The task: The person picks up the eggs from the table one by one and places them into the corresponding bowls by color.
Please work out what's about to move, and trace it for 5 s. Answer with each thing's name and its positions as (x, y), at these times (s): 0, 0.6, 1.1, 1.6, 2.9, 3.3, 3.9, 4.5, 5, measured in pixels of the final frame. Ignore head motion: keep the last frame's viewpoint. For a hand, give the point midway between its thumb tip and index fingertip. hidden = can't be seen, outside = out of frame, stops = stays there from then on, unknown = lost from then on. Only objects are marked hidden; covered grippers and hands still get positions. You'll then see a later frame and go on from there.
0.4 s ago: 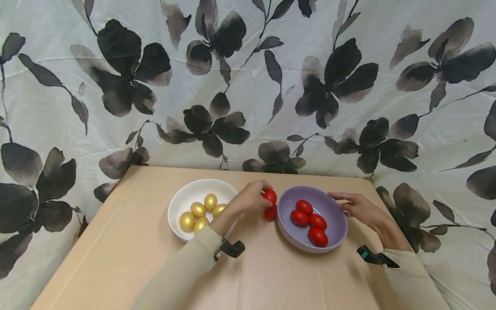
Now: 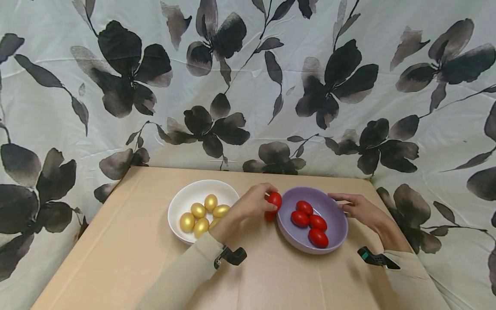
red egg: (274, 201) (283, 206) (286, 207) (289, 207) (301, 217) (301, 220) (302, 228) (304, 237) (304, 237)
left hand: (277, 200) (285, 206) (288, 208) (292, 208) (304, 219) (304, 223) (304, 228) (297, 208) (281, 197)

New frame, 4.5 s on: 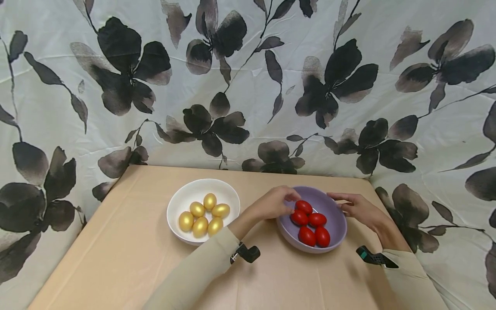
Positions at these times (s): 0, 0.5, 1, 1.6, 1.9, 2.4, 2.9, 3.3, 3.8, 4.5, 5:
red egg: (270, 211) (270, 211) (270, 211) (271, 209) (270, 209) (269, 206) (269, 202) (269, 198) (275, 196) (283, 198) (289, 200)
left hand: (296, 207) (281, 196) (274, 204) (272, 209) (270, 209) (270, 207) (269, 202) (269, 197) (276, 195) (285, 197) (292, 201)

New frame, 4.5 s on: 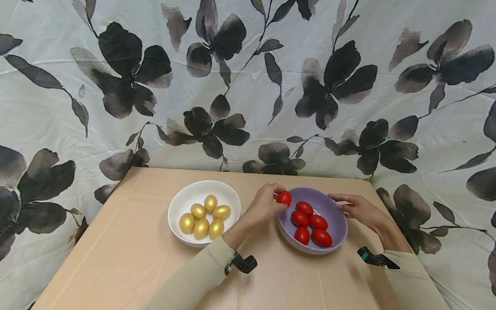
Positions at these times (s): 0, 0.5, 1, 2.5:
red egg: (284, 199) (289, 201) (295, 205) (301, 213)
left hand: (285, 199) (292, 202) (298, 207) (303, 220)

